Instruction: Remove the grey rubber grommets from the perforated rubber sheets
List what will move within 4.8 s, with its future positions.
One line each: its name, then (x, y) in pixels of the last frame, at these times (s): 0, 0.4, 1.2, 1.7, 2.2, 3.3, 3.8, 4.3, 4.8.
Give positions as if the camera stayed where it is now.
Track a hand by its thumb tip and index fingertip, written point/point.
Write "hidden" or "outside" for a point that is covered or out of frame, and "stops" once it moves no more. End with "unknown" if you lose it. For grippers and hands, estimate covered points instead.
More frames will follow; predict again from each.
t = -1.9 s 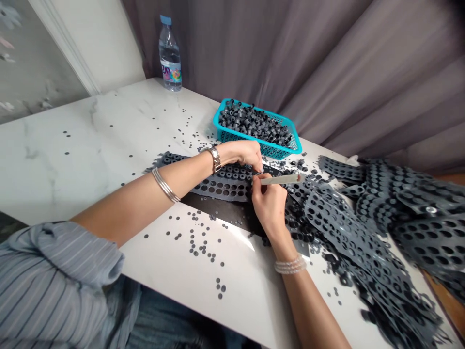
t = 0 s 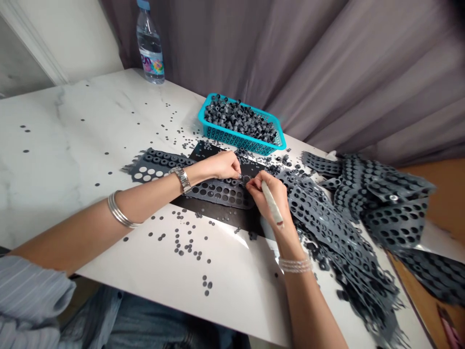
white craft knife: (270, 201) (309, 205) (308, 207) (350, 206) (323, 207) (289, 178) (280, 180) (275, 180) (272, 181)
left hand: (239, 179)/(239, 179) (233, 170)/(233, 172) (240, 171)/(239, 166) (222, 205)/(222, 215) (227, 187)/(224, 194) (235, 191)/(240, 190) (236, 190)/(240, 187) (236, 188)/(236, 186) (235, 186)/(235, 188)
right hand: (249, 186)/(258, 190) (285, 192)/(297, 196) (290, 198)/(300, 199) (295, 187)/(314, 190) (289, 188)/(306, 194) (259, 176)/(254, 187) (252, 181)/(248, 191) (248, 182)/(247, 192) (248, 184)/(249, 196)

